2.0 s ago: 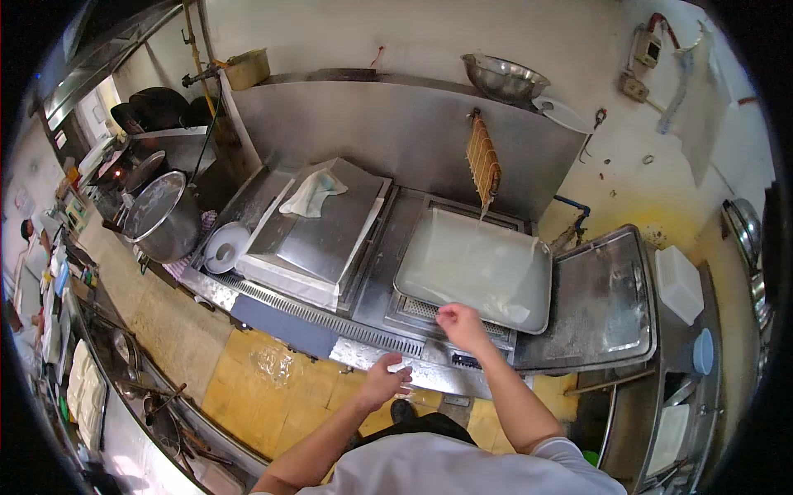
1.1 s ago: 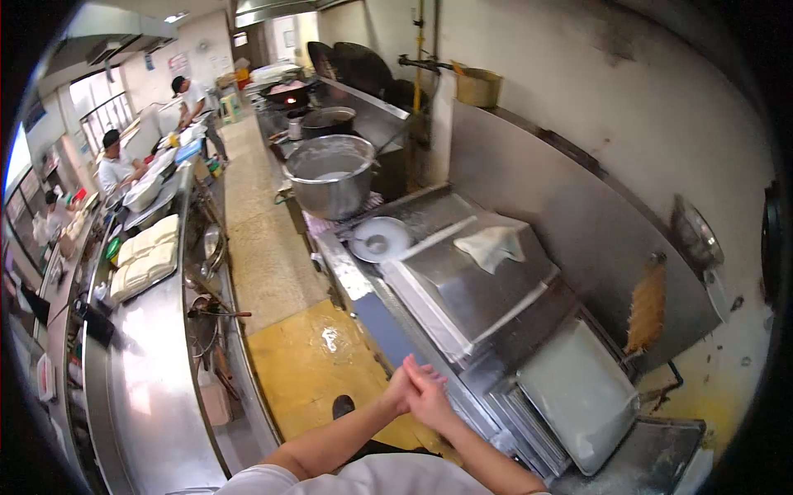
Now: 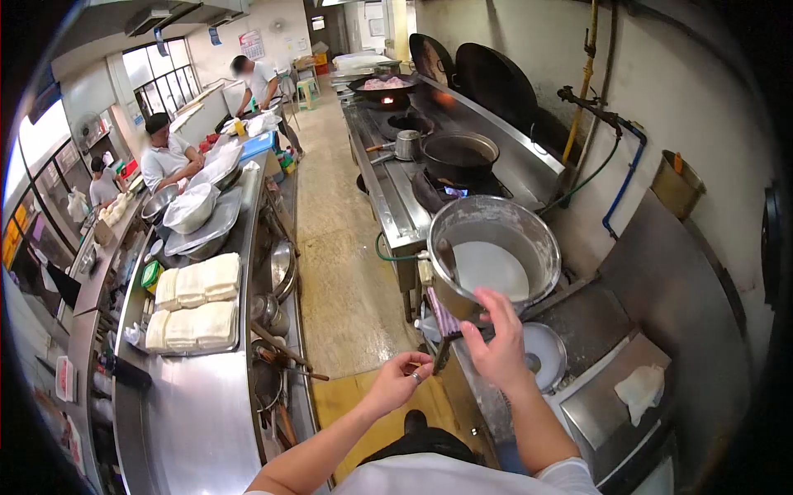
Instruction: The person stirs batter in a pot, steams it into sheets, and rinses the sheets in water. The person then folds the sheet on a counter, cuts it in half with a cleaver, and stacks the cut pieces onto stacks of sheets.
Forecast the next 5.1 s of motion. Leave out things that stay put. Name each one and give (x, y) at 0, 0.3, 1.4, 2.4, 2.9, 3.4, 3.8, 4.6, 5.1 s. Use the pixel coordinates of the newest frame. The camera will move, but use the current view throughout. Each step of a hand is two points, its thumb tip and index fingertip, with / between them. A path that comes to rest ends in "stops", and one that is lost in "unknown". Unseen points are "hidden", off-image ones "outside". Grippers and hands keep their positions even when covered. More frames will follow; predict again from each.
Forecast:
long-handled metal ladle: (452, 303) (452, 303) (476, 259) (505, 262) (487, 263) (496, 270) (508, 263) stops
left hand: (429, 370)/(429, 362) (426, 314)/(425, 306) (446, 280)/(451, 270) stops
right hand: (465, 329)/(474, 297) (436, 265)/(426, 240) (488, 307)/(496, 289) (528, 307)/(535, 295) (511, 307)/(517, 294) (527, 298)/(534, 299) (524, 311)/(531, 300) (527, 297)/(535, 303) (517, 314)/(526, 303)

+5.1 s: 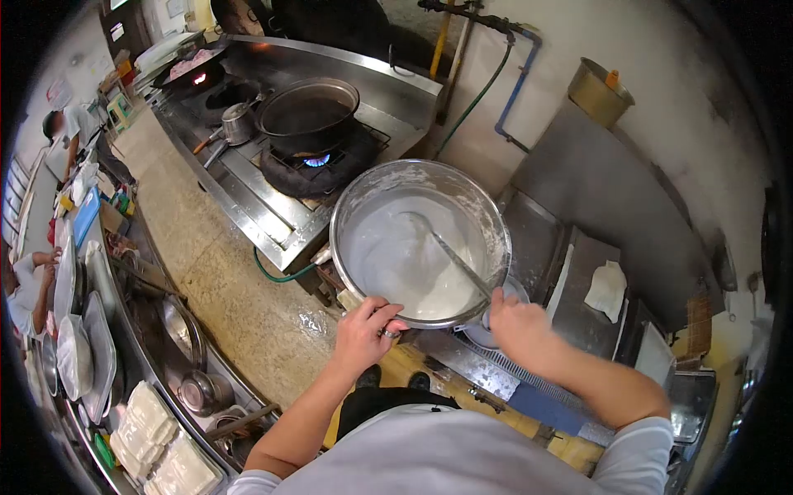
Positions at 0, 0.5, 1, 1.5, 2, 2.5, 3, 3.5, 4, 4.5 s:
long-handled metal ladle: (456, 259) (444, 301) (446, 273) (454, 275) (485, 312) stops
steel steamer lid: (592, 297) (592, 297) (592, 297) (592, 297) (592, 297) (592, 297) (639, 303) (655, 288) (529, 400) outside
small white towel with blue patch: (606, 290) (606, 290) (606, 290) (606, 290) (606, 290) (613, 288) (604, 286) (637, 287) (522, 461) outside
left hand: (403, 323)/(398, 309) (402, 324)/(399, 310) (399, 327)/(400, 310) (402, 323)/(402, 308) (515, 380)/(518, 365) (596, 373)/(598, 359) (588, 374)/(586, 361) (603, 386)/(605, 371) outside outside
right hand: (507, 325)/(505, 303) (485, 327)/(482, 332) (487, 360)/(488, 347) (480, 346)/(487, 330) (538, 358)/(547, 323) (628, 304)/(631, 306) (619, 292)/(621, 293) (652, 309)/(656, 310) (569, 478)/(590, 471) outside

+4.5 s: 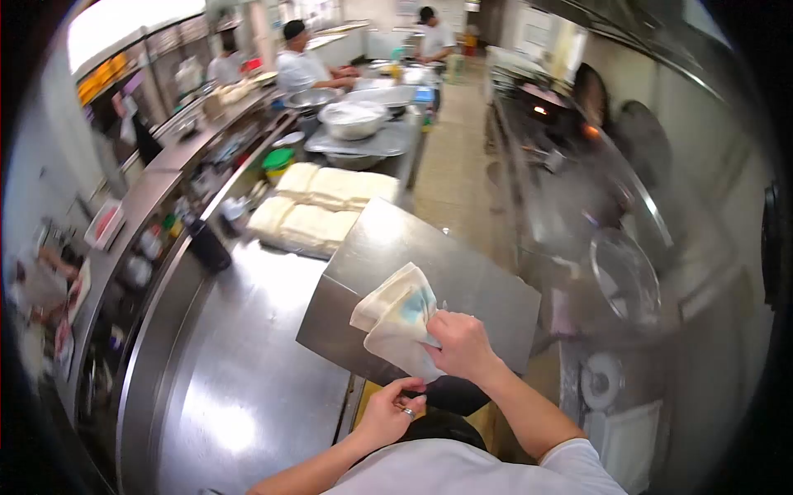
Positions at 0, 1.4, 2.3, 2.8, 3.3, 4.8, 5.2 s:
steel steamer lid: (419, 297) (297, 317) stops
small white towel with blue patch: (399, 317) (284, 300) stops
white steaming cloth with rice sheet: (626, 445) (626, 445) (626, 445) (626, 445) (626, 445) (640, 458) (641, 482)
left hand: (421, 401)/(422, 383) (321, 390)/(313, 379) (532, 465)/(534, 455) outside outside (670, 394)/(676, 392) (653, 397)/(652, 399)
right hand: (428, 345)/(436, 332) (319, 323)/(318, 306) (537, 477)/(548, 465) outside outside outside unknown

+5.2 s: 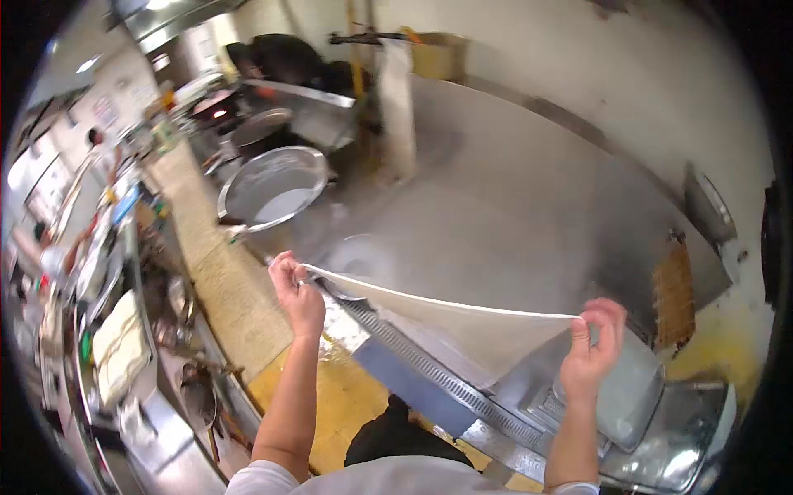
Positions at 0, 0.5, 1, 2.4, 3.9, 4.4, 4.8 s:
white steaming cloth with rice sheet: (446, 332) (203, 420) outside outside outside outside outside
left hand: (298, 265)/(299, 268) (109, 453)/(110, 452) unknown
right hand: (578, 317)/(584, 322) (147, 386)/(148, 392) unknown

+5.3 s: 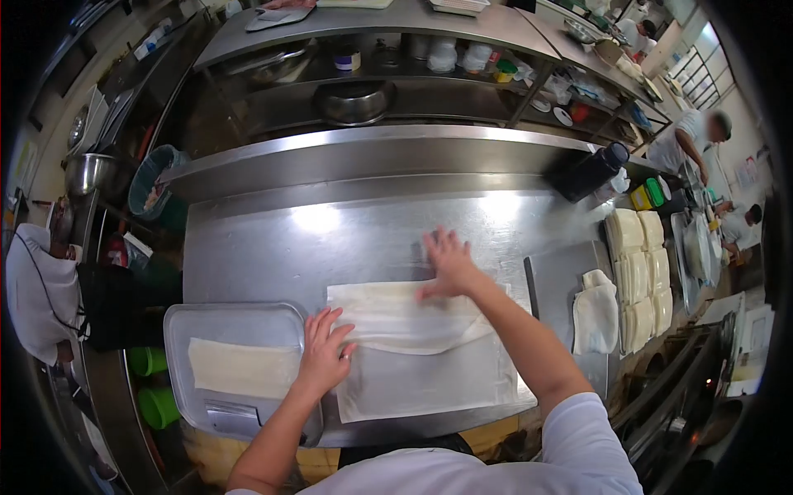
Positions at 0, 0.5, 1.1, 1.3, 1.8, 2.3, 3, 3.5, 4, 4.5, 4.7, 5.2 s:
white steaming cloth with rice sheet: (421, 346) (418, 347) (418, 347) (418, 347) (426, 349) (430, 389) (465, 433) (465, 433) (465, 433) hidden hidden hidden
left hand: (351, 347)/(351, 329) (367, 268)/(342, 229) (364, 273)/(345, 234) (338, 246)/(320, 226) (354, 328)/(353, 325) (364, 446)/(362, 432) outside outside outside outside stops
right hand: (420, 286)/(433, 231) (422, 273)/(445, 243) (462, 347)/(475, 328) (460, 349)/(474, 330) (443, 345)/(441, 320) (482, 429)/(480, 418) outside outside outside unknown

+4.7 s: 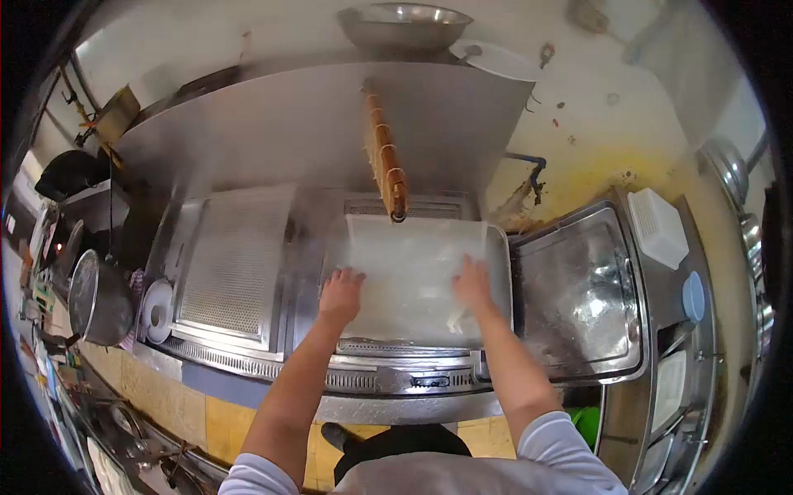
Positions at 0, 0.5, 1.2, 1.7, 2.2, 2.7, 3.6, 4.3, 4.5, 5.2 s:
wet white steaming cloth: (413, 278) (413, 288) (420, 294) (447, 300) (443, 306) (456, 307) (443, 273) (101, 283) (79, 299) (60, 314)
left hand: (353, 292)/(360, 279) (346, 317)/(347, 310) (371, 254)/(373, 248) (444, 274)/(449, 273) (434, 275)/(448, 259) (442, 288)/(441, 286) (253, 184)/(255, 174) (50, 234)/(48, 220) (35, 244)/(37, 232) (31, 256)/(36, 252)
right hand: (460, 268)/(466, 269) (475, 306)/(478, 308) (476, 269)/(475, 265) (493, 281)/(491, 279) (504, 293)/(500, 290) (524, 285)/(520, 279) (634, 212)/(627, 202) (268, 65)/(312, 5) (58, 243)/(74, 203) (41, 307)/(46, 300)

